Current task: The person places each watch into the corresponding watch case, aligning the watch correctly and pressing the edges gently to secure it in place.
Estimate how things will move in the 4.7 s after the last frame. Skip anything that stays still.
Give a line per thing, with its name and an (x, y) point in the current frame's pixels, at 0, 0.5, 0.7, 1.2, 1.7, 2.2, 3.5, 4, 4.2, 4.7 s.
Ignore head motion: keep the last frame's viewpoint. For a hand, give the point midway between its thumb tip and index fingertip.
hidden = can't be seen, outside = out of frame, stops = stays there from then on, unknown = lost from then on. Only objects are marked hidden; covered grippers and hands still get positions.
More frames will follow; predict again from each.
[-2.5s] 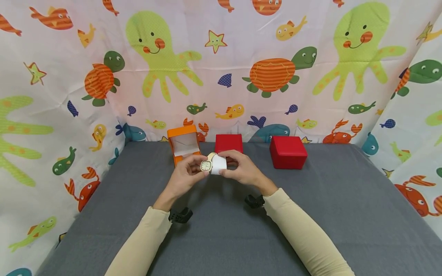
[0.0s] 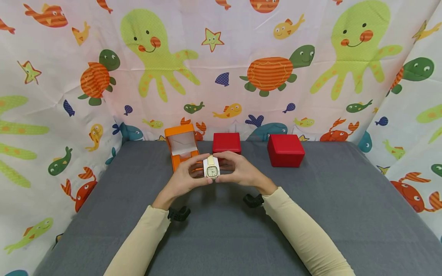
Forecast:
gold watch with cream strap: (212, 171) (211, 172) (208, 170) (207, 168) (207, 167) (208, 167) (186, 156) stops
white watch cushion: (213, 167) (212, 169) (211, 170) (211, 173) (210, 173) (211, 172) (187, 160) stops
left hand: (213, 167) (217, 172) (214, 170) (212, 168) (213, 167) (213, 168) (187, 160) stops
right hand: (216, 168) (216, 168) (214, 169) (213, 170) (213, 169) (214, 170) (190, 158) (190, 160) (190, 160) (191, 154)

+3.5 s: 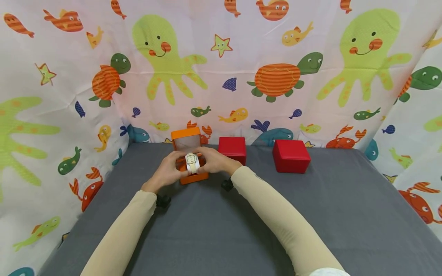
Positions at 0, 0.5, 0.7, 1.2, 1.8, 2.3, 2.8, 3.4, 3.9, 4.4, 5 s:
left hand: (192, 163) (192, 164) (192, 165) (192, 165) (185, 170) (185, 170) (185, 170) (185, 170) (183, 169) (180, 163) (177, 153)
right hand: (195, 161) (195, 163) (196, 164) (196, 158) (195, 133) (195, 137) (199, 158) (201, 170) (206, 164) (203, 160) (199, 152)

